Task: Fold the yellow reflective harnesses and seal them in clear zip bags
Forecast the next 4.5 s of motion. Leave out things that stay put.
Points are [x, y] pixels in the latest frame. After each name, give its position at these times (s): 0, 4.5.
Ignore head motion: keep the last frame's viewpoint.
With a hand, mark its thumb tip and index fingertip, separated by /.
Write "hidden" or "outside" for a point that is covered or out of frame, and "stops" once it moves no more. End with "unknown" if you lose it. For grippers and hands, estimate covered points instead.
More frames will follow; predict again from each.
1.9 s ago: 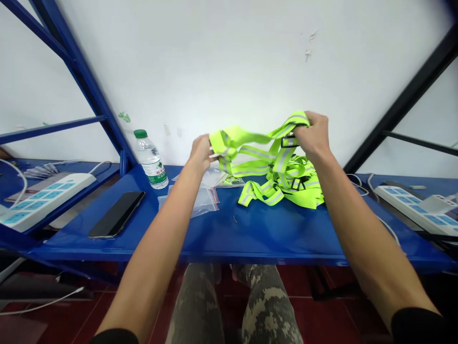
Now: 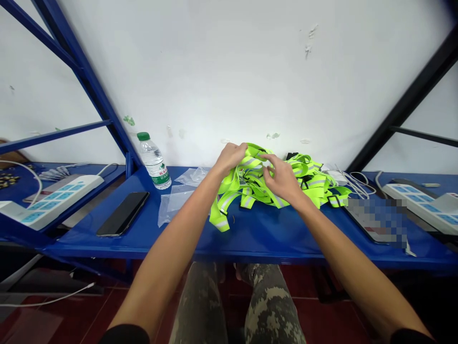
left hand: [250, 146]/[251, 150] [242, 113]/[248, 128]
right hand: [263, 171]/[256, 156] [238, 169]/[232, 144]

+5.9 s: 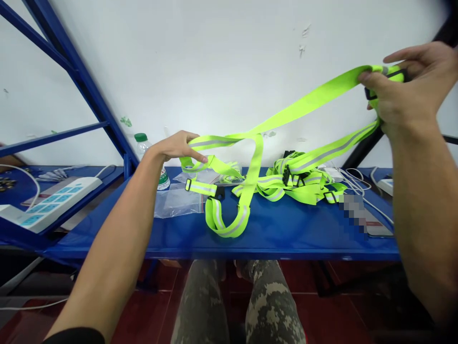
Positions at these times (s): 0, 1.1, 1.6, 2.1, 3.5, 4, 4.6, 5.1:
yellow reflective harness: [254, 158] [248, 187] [268, 189] [268, 172] [265, 154] [250, 181] [251, 177] [247, 189]
left hand: [200, 143]/[199, 141] [238, 126]/[234, 127] [255, 223]/[246, 212] [220, 145]/[221, 147] unknown
right hand: [359, 73]/[380, 60] [252, 155]/[249, 154] [264, 131]/[261, 127] [261, 128]/[268, 121] [391, 89]/[386, 93] [326, 105]/[330, 93] [288, 127]/[291, 129] [254, 157]/[250, 163]

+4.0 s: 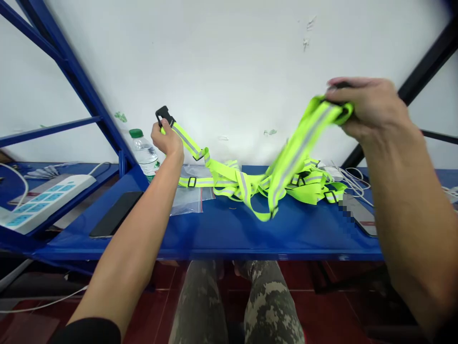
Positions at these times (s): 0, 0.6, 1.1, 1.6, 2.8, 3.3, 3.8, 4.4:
yellow reflective harness: [250, 180] [252, 176] [247, 188] [243, 195] [240, 193] [242, 194] stops
left hand: [160, 121]/[167, 125] [210, 116]/[210, 130] [251, 166]/[247, 173] [245, 182]/[243, 187] [242, 168]/[242, 174] [244, 174]/[238, 184] [247, 177]/[244, 179] [247, 171]/[245, 176]
right hand: [331, 102]/[335, 89] [291, 123]/[293, 126] [255, 155]/[251, 161] [262, 170]/[253, 173] [252, 173]/[262, 188] [259, 176]/[266, 182] [255, 184]/[260, 189] [251, 188]/[258, 191]

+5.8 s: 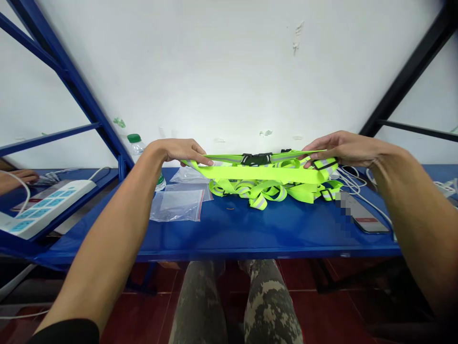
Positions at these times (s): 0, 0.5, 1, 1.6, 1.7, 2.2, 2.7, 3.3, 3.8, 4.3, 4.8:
yellow reflective harness: [254, 177] [253, 166] [256, 158] [241, 188] [241, 189] [240, 187] [233, 189] [232, 190] [232, 186] stops
left hand: [209, 167]/[204, 169] [207, 143]/[204, 145] unknown
right hand: [309, 154]/[308, 150] [326, 123]/[329, 137] [323, 112]/[335, 111] [285, 209]/[276, 198] [280, 215]/[274, 204] [283, 211]/[277, 208] [264, 200]/[262, 190] [246, 217]/[242, 208] [239, 222]/[239, 211] [246, 219]/[246, 215] [253, 215]/[240, 209]

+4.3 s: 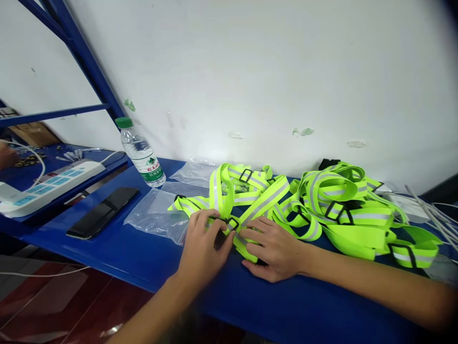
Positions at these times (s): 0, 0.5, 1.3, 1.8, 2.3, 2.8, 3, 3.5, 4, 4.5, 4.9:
yellow reflective harness: [240, 203] [238, 205] [244, 204] [245, 201] [246, 201] [245, 203] [245, 202] [245, 201] [247, 201] [251, 208] [254, 212]
left hand: [230, 232]/[227, 233] [207, 214]/[203, 196] [226, 217]/[230, 209] [253, 245]/[260, 222] [251, 248]/[258, 227] [254, 247]/[259, 225] [254, 246]/[260, 222] [249, 241]/[253, 217] [252, 236]/[254, 220] [254, 224]/[249, 227] [252, 222]/[250, 220]
right hand: [245, 264]/[248, 255] [259, 258]/[240, 243] [247, 248]/[242, 242] [266, 238]/[260, 236] [276, 227]/[265, 216] [256, 258]/[249, 238] [257, 251]/[252, 234] [265, 245]/[252, 229] [263, 236]/[255, 223] [259, 231]/[259, 236] [250, 271]/[254, 236]

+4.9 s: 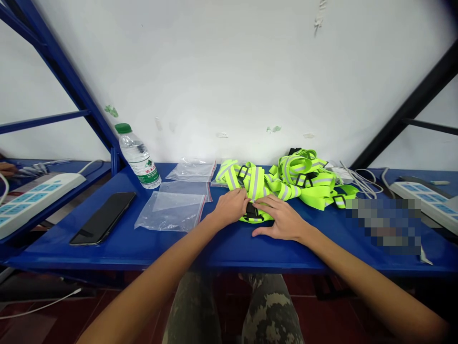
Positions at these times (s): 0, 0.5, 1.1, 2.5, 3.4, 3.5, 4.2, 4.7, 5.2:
yellow reflective harness: [248, 191] [247, 189] [248, 190] [246, 191] [245, 205] [246, 206] [246, 202] [246, 202] [243, 209]
left hand: [248, 200]/[245, 200] [252, 196]/[245, 198] [250, 189]/[245, 195] [249, 203]/[244, 205] [244, 188]/[239, 195] [243, 189]/[238, 194] [246, 196]/[240, 197] [245, 183]/[239, 195] [243, 187]/[239, 187]
right hand: [253, 231]/[251, 208] [254, 217]/[251, 207] [255, 201]/[253, 201] [251, 218]/[246, 209] [252, 194]/[252, 204] [252, 196]/[251, 203] [250, 215]/[247, 204] [248, 194]/[249, 191] [246, 197]/[246, 201]

